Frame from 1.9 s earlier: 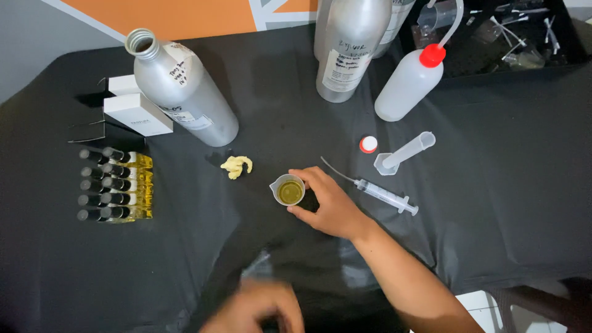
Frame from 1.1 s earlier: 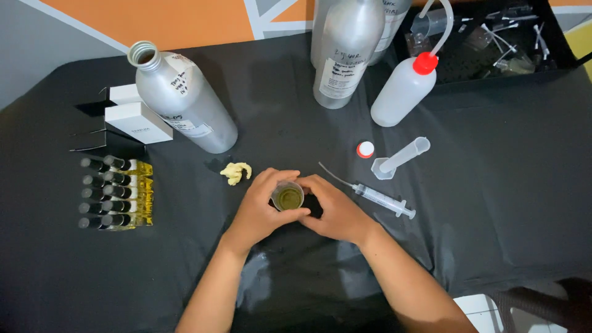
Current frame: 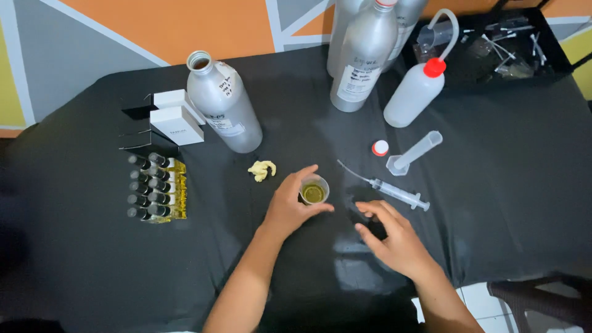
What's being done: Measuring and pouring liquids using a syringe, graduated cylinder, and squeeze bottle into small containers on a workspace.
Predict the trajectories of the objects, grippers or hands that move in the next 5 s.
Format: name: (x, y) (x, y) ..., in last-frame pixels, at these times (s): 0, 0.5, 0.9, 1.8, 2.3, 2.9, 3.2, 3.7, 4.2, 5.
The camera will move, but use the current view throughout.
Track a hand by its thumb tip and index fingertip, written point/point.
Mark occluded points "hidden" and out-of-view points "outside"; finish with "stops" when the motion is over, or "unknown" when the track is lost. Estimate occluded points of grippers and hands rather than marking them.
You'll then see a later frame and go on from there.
small plastic beaker of yellow liquid: (314, 191) (316, 192) (325, 198) (317, 189) (292, 175) stops
clear plastic graduated cylinder: (414, 153) (414, 153) (414, 153) (414, 153) (414, 153) (348, 206) (347, 203) (342, 198) (330, 188) (315, 186)
white squeeze bottle with red cap: (413, 93) (413, 93) (413, 93) (413, 93) (413, 93) (413, 93) (413, 93) (414, 96) (404, 157) (354, 197)
left hand: (332, 210)/(316, 168) (333, 223)/(304, 163) (299, 198)/(292, 163) (332, 197)/(310, 166) (311, 184)/(280, 157) (333, 214)/(335, 196) (338, 213)/(339, 197) (339, 213)/(331, 201) (326, 199)/(326, 196) (308, 187)/(322, 184)
right hand: (359, 228)/(357, 207) (315, 205)/(315, 168) (324, 208)/(321, 176) (327, 205)/(338, 158) (389, 162)/(447, 141) (333, 213)/(339, 193) (336, 217)/(339, 185) (391, 115)/(436, 93) (390, 175)/(399, 138) (358, 218)/(340, 177)

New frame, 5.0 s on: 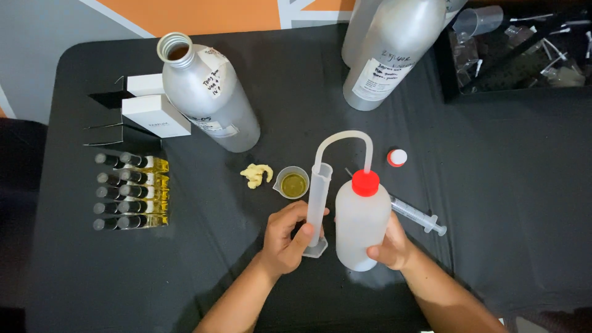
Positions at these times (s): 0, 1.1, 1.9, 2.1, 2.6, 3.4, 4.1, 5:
clear plastic graduated cylinder: (317, 207) (297, 192) (300, 194) (305, 195) (300, 193) (299, 193) (302, 192) (297, 191)
left hand: (310, 222)/(327, 214) (290, 210)/(315, 206) (291, 210)/(316, 206) (295, 211)/(318, 207) (292, 208)/(316, 203) (291, 210)/(316, 203) (292, 210)/(316, 204) (283, 212)/(308, 206)
right hand: (367, 259)/(347, 199) (350, 248)/(336, 214) (352, 249)/(336, 211) (357, 246)/(341, 208) (358, 252)/(339, 204) (356, 250)/(340, 205) (356, 250)/(338, 203) (355, 246)/(347, 217)

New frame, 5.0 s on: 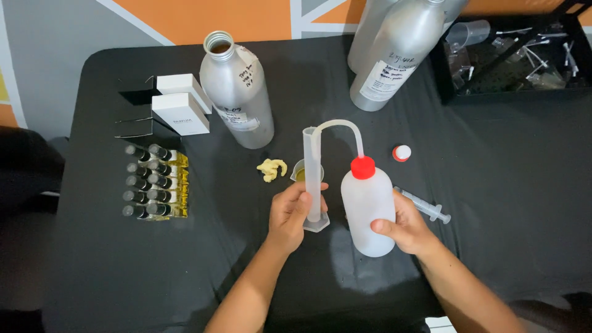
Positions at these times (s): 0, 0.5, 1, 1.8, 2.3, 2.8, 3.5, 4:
small plastic beaker of yellow liquid: (302, 172) (302, 172) (302, 172) (302, 172) (302, 172) (302, 172) (302, 172) (328, 195)
clear plastic graduated cylinder: (314, 178) (320, 180) (325, 181) (362, 241) (361, 237) (370, 220) (394, 163) (392, 162)
white squeeze bottle with red cap: (369, 208) (377, 206) (392, 200) (454, 76) (435, 84) stops
left hand: (306, 192)/(327, 188) (311, 193)/(330, 190) (315, 193)/(331, 191) (359, 251)/(360, 238) (360, 248)/(357, 231) (364, 233)/(364, 214) (333, 191)/(290, 151) (350, 209)/(332, 171)
right hand: (370, 224)/(360, 200) (380, 233)/(365, 191) (398, 224)/(380, 179) (427, 88)/(473, 71) (421, 126)/(463, 114) (361, 224)/(358, 210) (386, 163)/(392, 153) (382, 164)/(385, 152)

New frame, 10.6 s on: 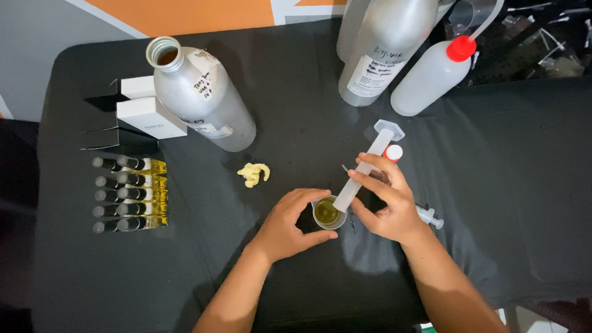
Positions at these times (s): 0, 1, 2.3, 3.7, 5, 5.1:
clear plastic graduated cylinder: (364, 167) (363, 169) (364, 169) (365, 170) (357, 205) (357, 216)
left hand: (335, 235)/(330, 192) (336, 236)/(330, 194) (340, 248)/(322, 180) (337, 244)/(327, 185) (335, 235)/(331, 196) (334, 234)/(331, 196)
right hand: (350, 195)/(348, 172) (349, 196)/(346, 176) (349, 196)/(347, 176) (350, 197)/(348, 177) (355, 205)/(345, 220) (366, 203)/(350, 215)

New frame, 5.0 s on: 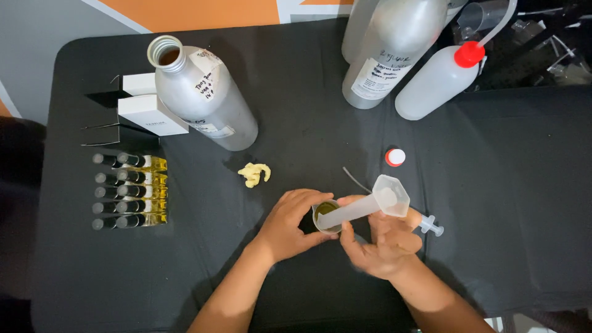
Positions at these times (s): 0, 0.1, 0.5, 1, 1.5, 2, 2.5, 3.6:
clear plastic graduated cylinder: (359, 208) (359, 218) (351, 228) (345, 230) (351, 228) (348, 232) (343, 216) (351, 225)
right hand: (357, 207)/(346, 223) (368, 206)/(351, 218) (334, 234)/(344, 218) (335, 234)/(340, 218) (334, 236)/(343, 221) (331, 239)/(340, 219) (336, 233)/(348, 208) (342, 238)/(345, 218)

